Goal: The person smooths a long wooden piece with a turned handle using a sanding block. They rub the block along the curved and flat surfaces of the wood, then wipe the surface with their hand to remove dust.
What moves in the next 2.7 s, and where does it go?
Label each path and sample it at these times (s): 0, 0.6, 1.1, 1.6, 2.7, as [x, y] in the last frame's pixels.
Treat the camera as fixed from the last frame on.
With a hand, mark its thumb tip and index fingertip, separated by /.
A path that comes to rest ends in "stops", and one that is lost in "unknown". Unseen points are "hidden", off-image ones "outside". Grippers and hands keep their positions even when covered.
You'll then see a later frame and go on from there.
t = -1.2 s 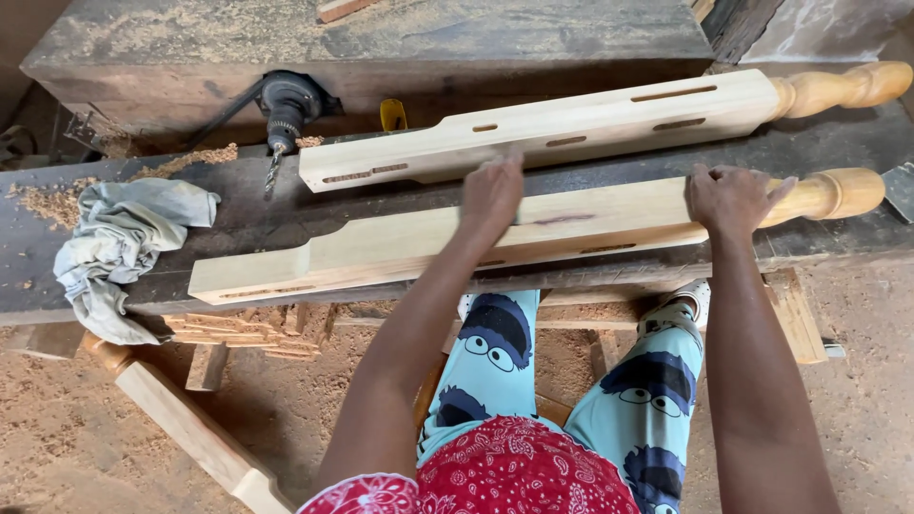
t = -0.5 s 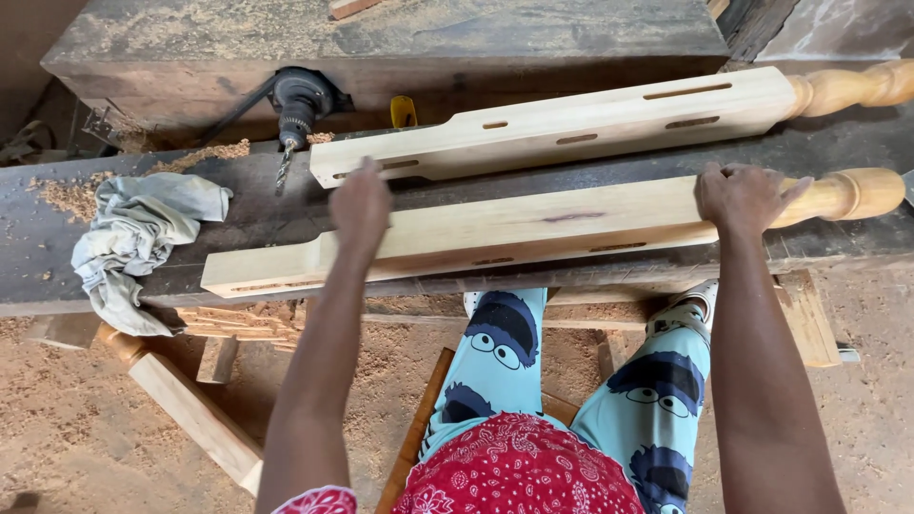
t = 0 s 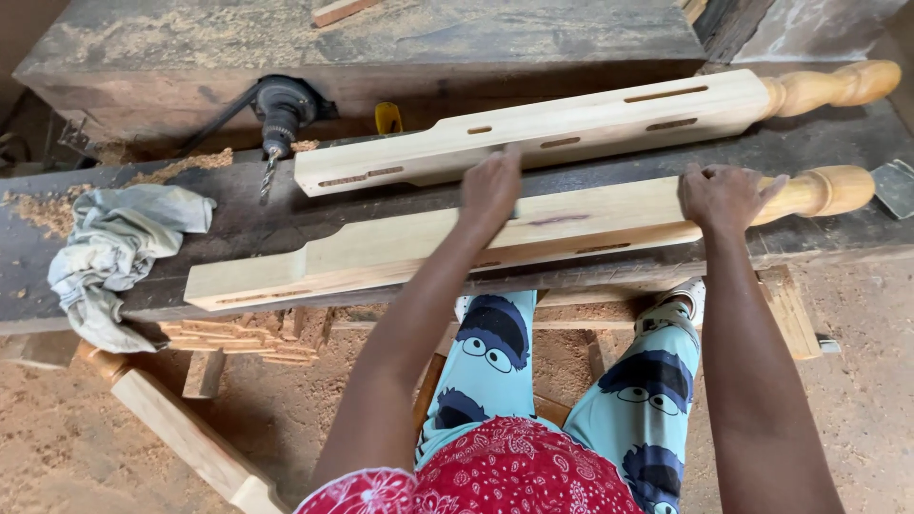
small sanding block: [500, 154] [297, 202] [534, 160] [580, 153] [564, 145]
left hand: [504, 161]/[507, 164] [306, 209]/[303, 206] [538, 178]/[541, 161] [585, 163]/[584, 160] [546, 146]/[558, 137]
right hand: [691, 166]/[697, 198] [684, 166]/[698, 189] [692, 169]/[693, 184] [688, 167]/[695, 179] [586, 142]/[597, 118]

